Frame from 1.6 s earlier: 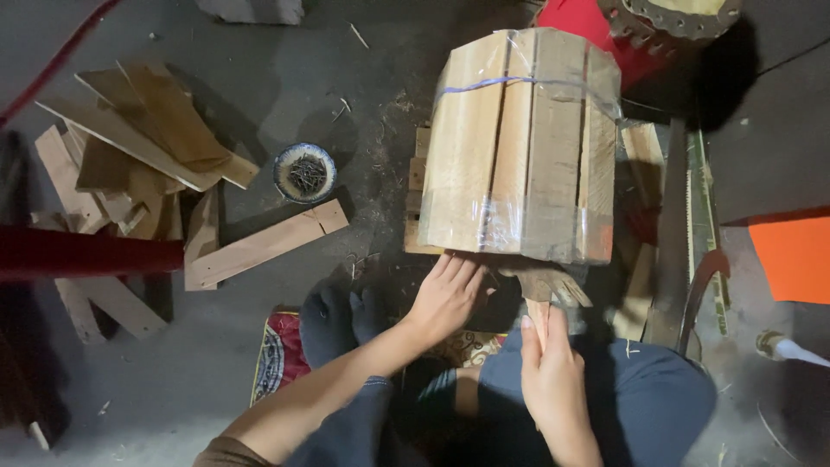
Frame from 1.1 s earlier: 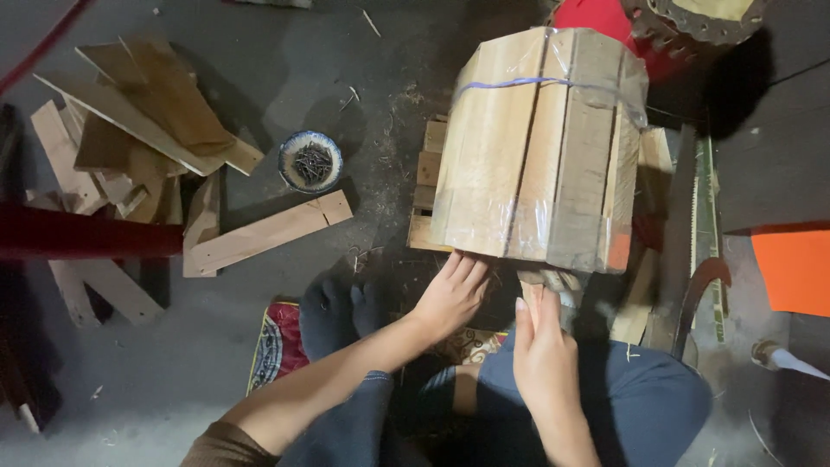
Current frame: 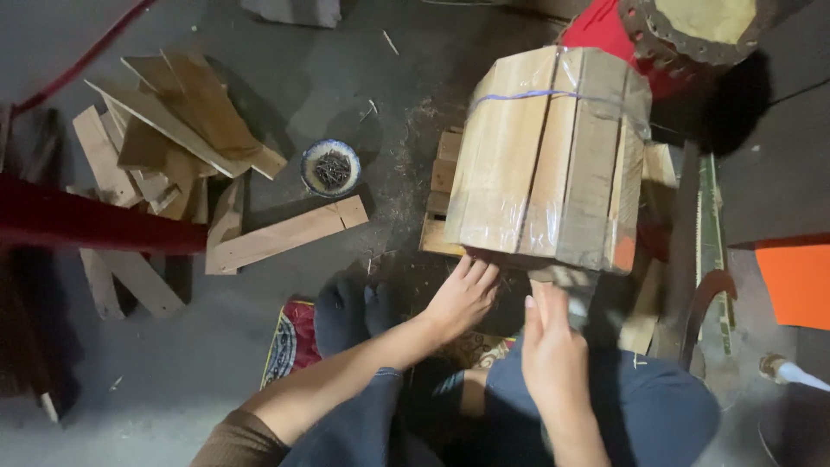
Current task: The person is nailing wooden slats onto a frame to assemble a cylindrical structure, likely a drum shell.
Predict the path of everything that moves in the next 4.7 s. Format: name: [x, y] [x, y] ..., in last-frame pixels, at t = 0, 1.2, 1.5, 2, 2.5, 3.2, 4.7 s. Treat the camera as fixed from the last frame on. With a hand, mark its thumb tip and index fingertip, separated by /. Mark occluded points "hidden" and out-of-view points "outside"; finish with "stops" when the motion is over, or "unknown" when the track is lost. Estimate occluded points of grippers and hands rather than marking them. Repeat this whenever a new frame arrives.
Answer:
claw hammer with wooden handle: [545, 296] [540, 298] [541, 296] [545, 297] [553, 314] [550, 300] [549, 301]
left hand: [491, 294]/[503, 269] [490, 294]/[507, 268] [493, 295]/[508, 266] [489, 299]/[506, 268] [496, 294]/[504, 262] [507, 299]/[511, 259] [516, 297]/[498, 260]
right hand: [528, 308]/[537, 294] [526, 305]/[536, 295] [527, 304]/[537, 298] [529, 306]/[542, 282] [539, 324]/[547, 315] [535, 307]/[543, 298] [535, 309]/[543, 299]

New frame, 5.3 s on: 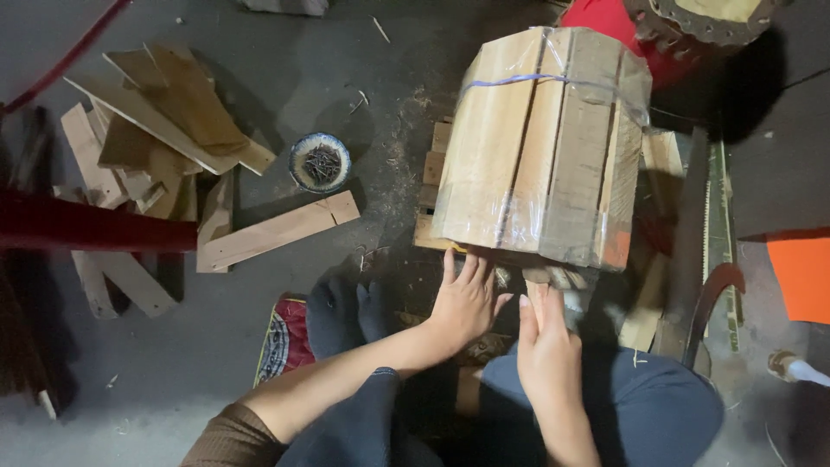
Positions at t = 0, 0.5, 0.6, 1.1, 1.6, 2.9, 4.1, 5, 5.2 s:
left hand: [511, 295]/[493, 257] [473, 284]/[485, 260] [474, 284]/[486, 259] [475, 252]/[480, 266] [478, 253]/[483, 265] [480, 258]/[486, 266] [489, 268]/[485, 268] [491, 274]/[495, 263] [491, 282]/[494, 263]

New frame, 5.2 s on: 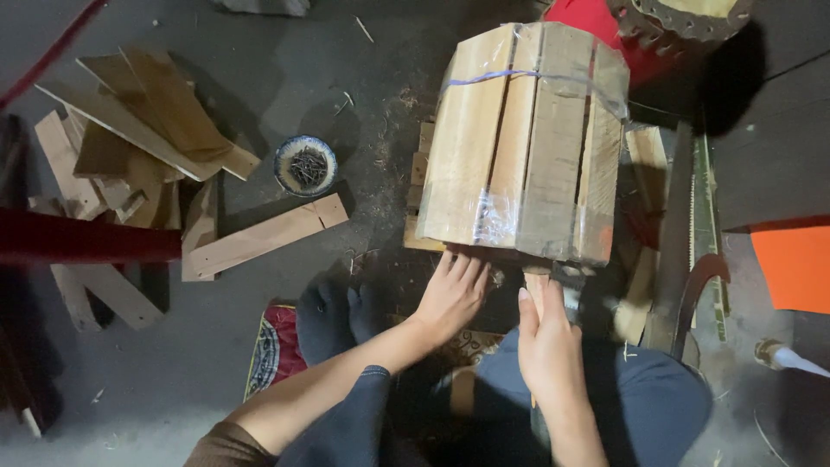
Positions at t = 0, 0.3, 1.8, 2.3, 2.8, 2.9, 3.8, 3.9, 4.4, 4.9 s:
claw hammer with wooden handle: [537, 289] [533, 288] [533, 288] [537, 291] [528, 286] [527, 287] [552, 331] [552, 325] [533, 290] [529, 290]
left hand: [484, 281]/[486, 262] [486, 284]/[490, 260] [485, 288]/[495, 258] [482, 292]/[496, 260] [482, 291]/[495, 259] [481, 292]/[496, 260] [493, 290]/[491, 259] stops
right hand: [524, 297]/[531, 297] [520, 297]/[529, 290] [518, 301]/[527, 288] [523, 303]/[532, 281] [514, 296]/[524, 283] [515, 296]/[522, 282] [539, 343]/[541, 330] [537, 336]/[541, 320] [518, 300]/[528, 285] [518, 299]/[528, 283]

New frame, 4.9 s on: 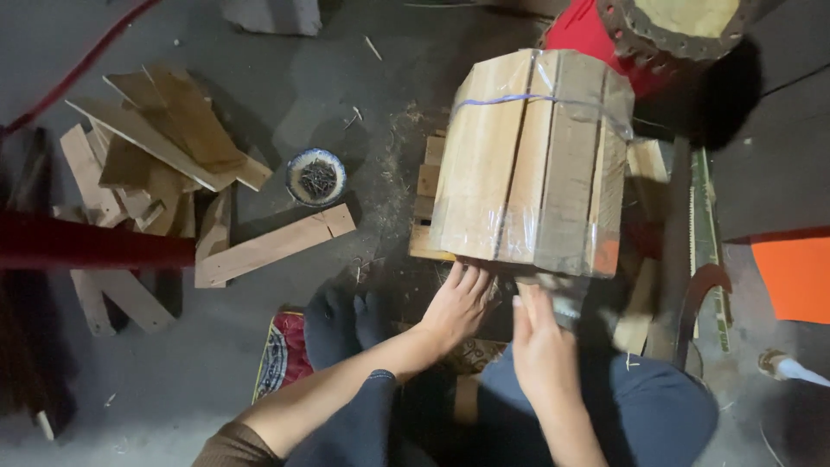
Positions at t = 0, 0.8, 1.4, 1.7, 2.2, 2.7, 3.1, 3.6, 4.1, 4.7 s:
right hand: [520, 307]/[531, 292] [522, 307]/[527, 288] [518, 308]/[516, 282] [514, 306]/[519, 290] stops

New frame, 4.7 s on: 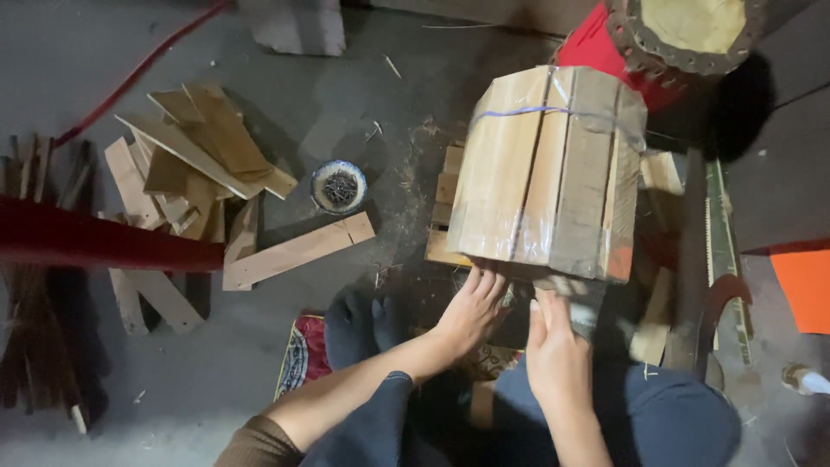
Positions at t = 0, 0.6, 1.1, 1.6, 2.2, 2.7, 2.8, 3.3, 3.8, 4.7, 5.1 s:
claw hammer with wooden handle: [546, 302] [550, 306] [552, 304] [553, 308] [546, 308] [551, 305] [541, 300] [545, 307] [551, 303] [511, 364] [517, 371]
left hand: [505, 312]/[513, 274] [505, 315]/[515, 275] [506, 312]/[515, 273] [508, 313]/[509, 270] [504, 314]/[510, 274] [502, 313]/[510, 271] [503, 313]/[511, 271] [506, 312]/[512, 271] [500, 314]/[507, 274] [456, 315]/[449, 307] [454, 290]/[443, 268]
right hand: [532, 311]/[536, 296] [535, 314]/[539, 294] [537, 313]/[539, 297] [536, 315]/[543, 295] [534, 315]/[537, 299] [536, 311]/[539, 293] [530, 310]/[531, 289] [535, 315]/[537, 298] [536, 312]/[541, 300] [504, 364]/[494, 372] [546, 364]/[550, 358]

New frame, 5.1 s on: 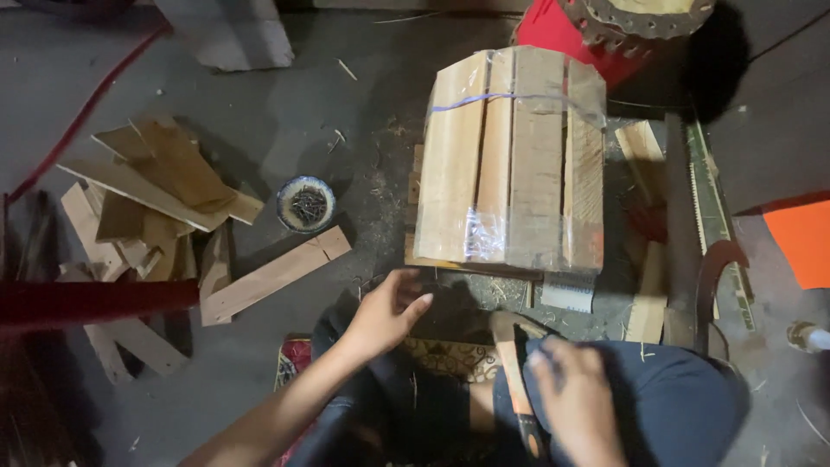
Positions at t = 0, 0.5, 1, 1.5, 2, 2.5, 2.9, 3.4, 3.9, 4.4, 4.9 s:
taped wooden slat drum shell: [514, 161] [512, 159] [545, 138] [608, 143] [616, 153] [509, 155] [510, 163] [495, 159] [506, 162] stops
claw hammer with wooden handle: [512, 370] [512, 370] [512, 370] [512, 370] [512, 370] [512, 370] [512, 370] [510, 369] [522, 368] [522, 306] [515, 294]
left hand: [430, 298]/[419, 275] [447, 274]/[435, 258] [441, 274]/[440, 239] [475, 348]/[482, 291] [476, 314]/[468, 257] [458, 296]/[453, 280] [484, 309]/[480, 277] [502, 307]/[486, 277] [489, 305]/[489, 268] [479, 303]/[489, 267] [477, 305]/[491, 269]
right hand: [536, 360]/[540, 352] [563, 262]/[575, 246] [592, 235]/[594, 236] [569, 277]/[535, 264] [575, 281]/[580, 255] [566, 251]/[568, 245] [557, 258]/[578, 254] [505, 343]/[521, 348] [508, 365]/[516, 373] [507, 307]/[522, 318] [503, 291]/[519, 305]

